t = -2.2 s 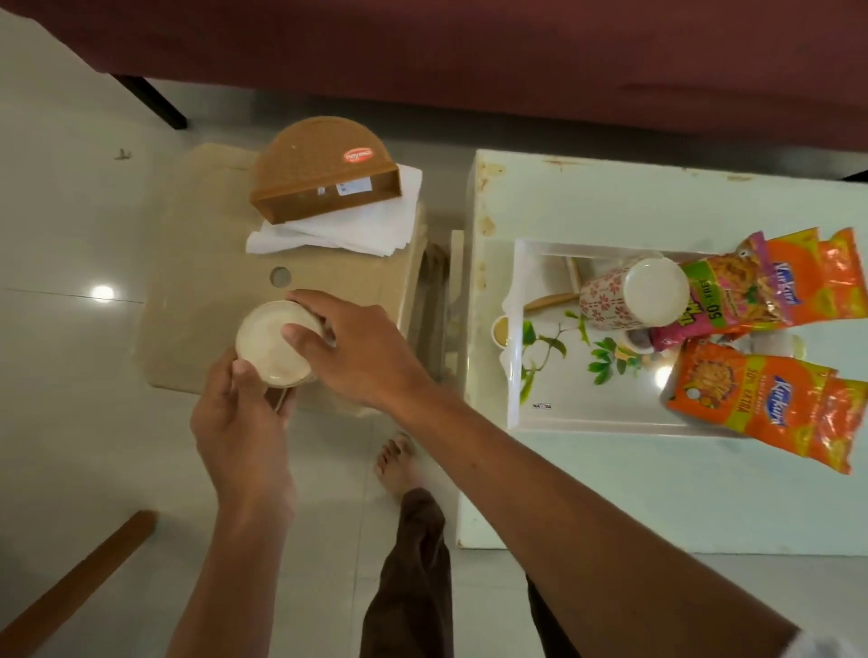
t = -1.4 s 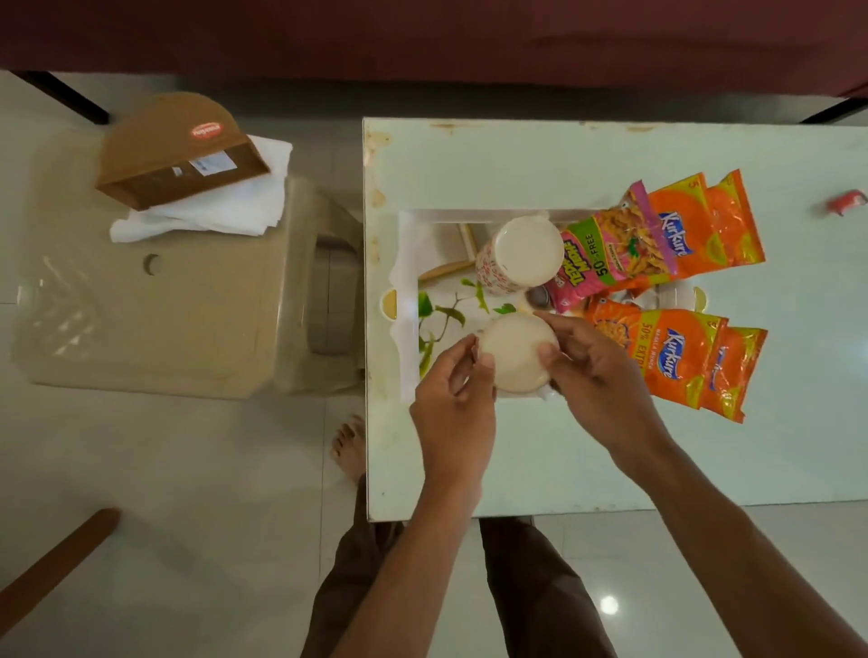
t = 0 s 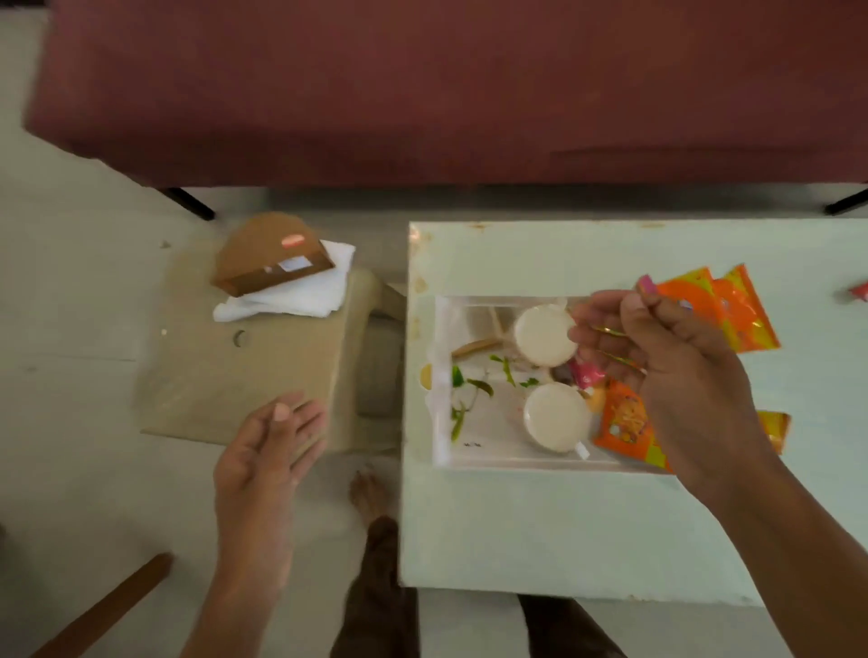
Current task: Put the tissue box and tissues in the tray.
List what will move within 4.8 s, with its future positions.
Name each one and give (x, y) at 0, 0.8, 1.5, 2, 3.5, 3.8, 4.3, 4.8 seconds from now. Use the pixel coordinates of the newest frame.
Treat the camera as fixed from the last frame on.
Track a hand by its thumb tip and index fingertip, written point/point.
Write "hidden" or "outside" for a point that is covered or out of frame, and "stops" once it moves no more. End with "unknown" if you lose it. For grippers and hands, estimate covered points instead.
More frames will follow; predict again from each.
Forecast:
brown semicircular tissue holder: (271, 254) (274, 253) (341, 301) (460, 389) (462, 367) stops
stack of white tissues: (296, 292) (296, 292) (296, 292) (296, 292) (296, 292) (296, 292) (307, 277) (336, 274)
left hand: (282, 409)/(304, 394) (218, 255)/(223, 246) (289, 285)/(268, 258) (421, 363)/(460, 363) (378, 344)/(410, 345) (234, 292)/(248, 290) (236, 262)/(241, 260) (275, 257)/(282, 262)
right hand: (631, 302)/(591, 304) (298, 236)/(312, 236) (330, 323)/(400, 263) (434, 441)/(478, 375) (439, 400)/(468, 333) (335, 321)/(348, 284) (326, 262)/(350, 254) (327, 252)/(350, 234)

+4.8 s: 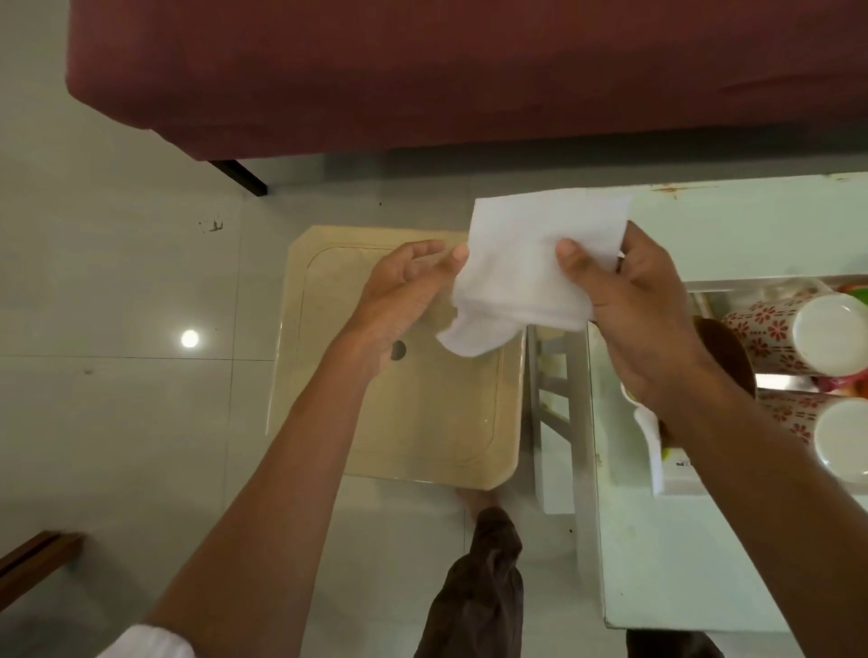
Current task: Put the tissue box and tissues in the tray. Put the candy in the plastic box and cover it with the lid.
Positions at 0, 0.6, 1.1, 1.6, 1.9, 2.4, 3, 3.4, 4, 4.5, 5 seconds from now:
stack of white tissues: (536, 265) (691, 283) (774, 318) (740, 309) (716, 337) (726, 376) (737, 403) (735, 393) stops
left hand: (466, 247)/(449, 250) (630, 277)/(568, 217) (741, 302)/(641, 208) (818, 334)/(774, 308) (763, 343)/(710, 257) (752, 329)/(708, 266) (777, 313)/(731, 281) (686, 337)/(683, 336) (721, 448)/(703, 448) (645, 391)/(642, 388) (631, 378)/(623, 362)
right hand: (564, 239)/(577, 209) (787, 262)/(780, 227) outside/(856, 256) (746, 380)/(759, 322) (682, 443)/(727, 357) (749, 439)/(764, 391) (745, 437)/(774, 401) (754, 442)/(769, 415) outside outside outside

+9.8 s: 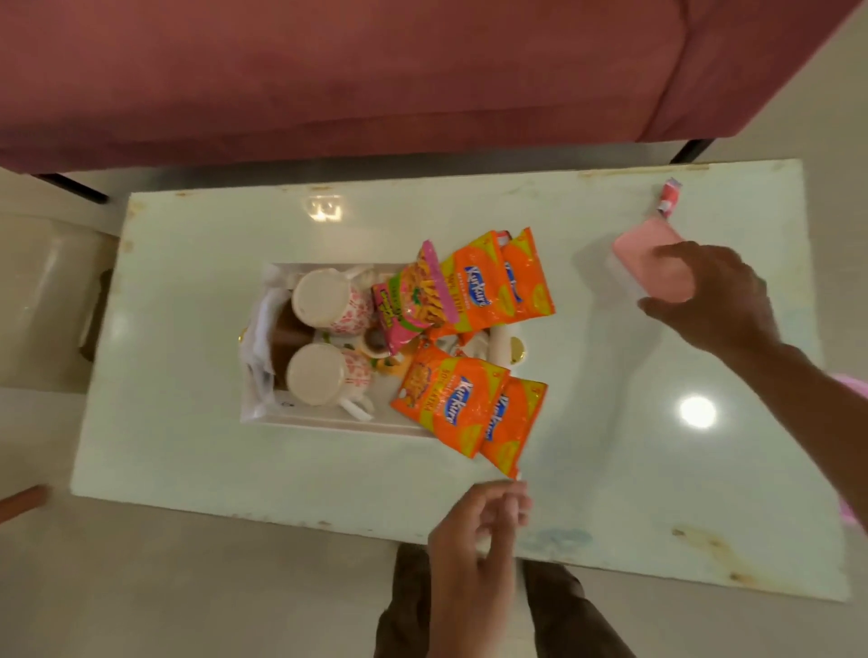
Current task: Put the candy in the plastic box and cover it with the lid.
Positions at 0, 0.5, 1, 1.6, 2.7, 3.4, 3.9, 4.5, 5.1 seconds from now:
clear plastic box: (647, 269) (651, 400) (641, 426) (562, 396) (552, 445) (534, 429) (540, 428) (573, 444) (545, 400)
pink plastic lid: (656, 259) (691, 400) (674, 427) (754, 374) (643, 355) stops
blue wrapped candy: (753, 318) (753, 318) (753, 318) (753, 318) (753, 318) (538, 414) (529, 397) (554, 404) (529, 370)
red wrapped candy: (669, 198) (669, 198) (669, 198) (669, 198) (669, 198) (669, 198) (669, 198) (666, 190) (584, 335)
left hand: (505, 501)/(526, 496) (629, 309)/(662, 317) (612, 332)/(655, 357) (520, 331)/(589, 342) (507, 378)/(567, 375) (493, 364)/(555, 375) (500, 350)/(563, 379) (520, 375)/(587, 384) (501, 345)/(553, 351)
right hand: (641, 306)/(662, 251) (650, 492)/(695, 314) (641, 517)/(681, 355) (746, 396)/(734, 365) (754, 332)/(766, 287) (547, 437)/(547, 395) (608, 364)/(620, 332) (658, 183)/(681, 195) (582, 338)/(584, 318)

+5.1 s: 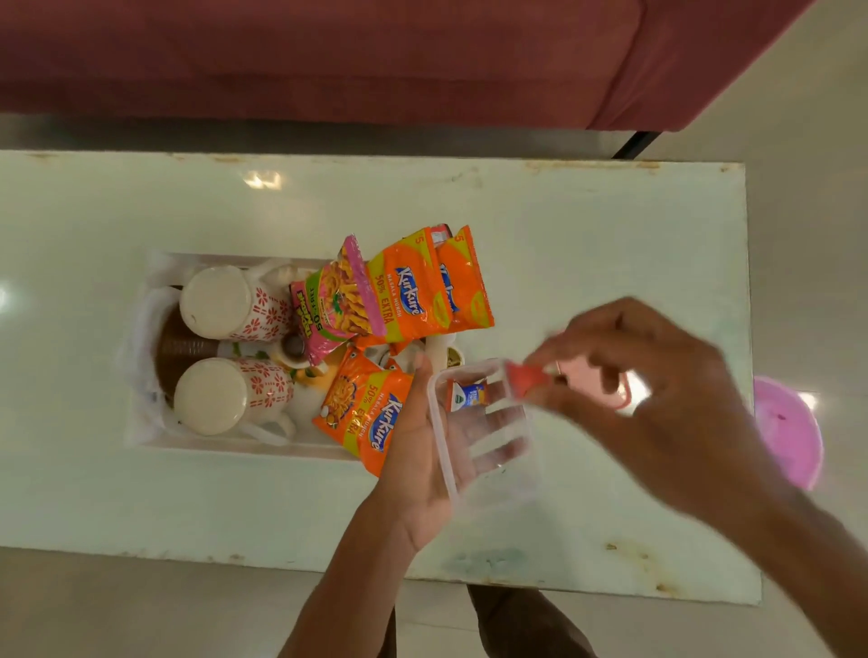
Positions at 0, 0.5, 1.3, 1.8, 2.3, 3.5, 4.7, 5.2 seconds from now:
clear plastic box: (484, 431) (466, 450) (167, 539) (146, 524) (249, 481) (488, 502) (489, 472) (507, 539)
pink plastic lid: (594, 377) (594, 377) (594, 377) (594, 377) (594, 377) (583, 367) (506, 468) (517, 516)
blue wrapped candy: (468, 395) (454, 410) (144, 480) (128, 464) (229, 439) (476, 458) hidden hidden
red wrapped candy: (526, 379) (462, 459) (200, 525) (185, 511) (270, 477) (494, 525) hidden hidden
red wrapped candy: (441, 233) (441, 233) (441, 233) (434, 235) (356, 150) (482, 488) hidden hidden
left hand: (437, 367)/(494, 374) (430, 364)/(492, 384) (133, 459)/(289, 444) (119, 447)/(274, 435) (209, 400)/(305, 401) (440, 415)/(498, 412) (429, 395)/(488, 394) (442, 411)/(486, 419)
right hand: (524, 388)/(526, 360) (457, 487)/(463, 452) (427, 232)/(423, 214) (436, 241)/(421, 225) (317, 179)/(347, 148) (550, 371)/(597, 317) (455, 556)/(553, 504) (542, 548)/(575, 463)

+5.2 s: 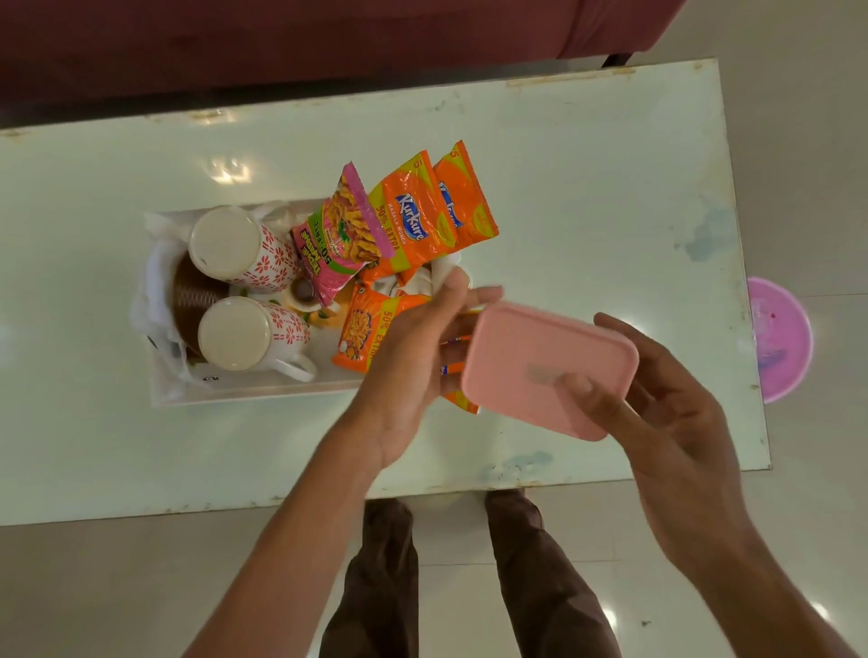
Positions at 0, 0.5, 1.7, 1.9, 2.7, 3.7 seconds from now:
clear plastic box: (547, 374) (545, 366) (554, 372) (598, 348) (550, 264) (541, 274)
pink plastic lid: (549, 370) (546, 363) (557, 368) (602, 345) (553, 259) (544, 268)
left hand: (468, 284)/(508, 297) (501, 319)/(498, 325) (509, 309)/(490, 391) (548, 295)/(569, 327) (559, 248)/(523, 248) (532, 253)/(519, 257)
right hand: (579, 383)/(597, 320) (627, 313)/(564, 327) (597, 332)/(570, 377) (630, 291)/(597, 324) (588, 256)/(572, 251) (578, 268)/(587, 250)

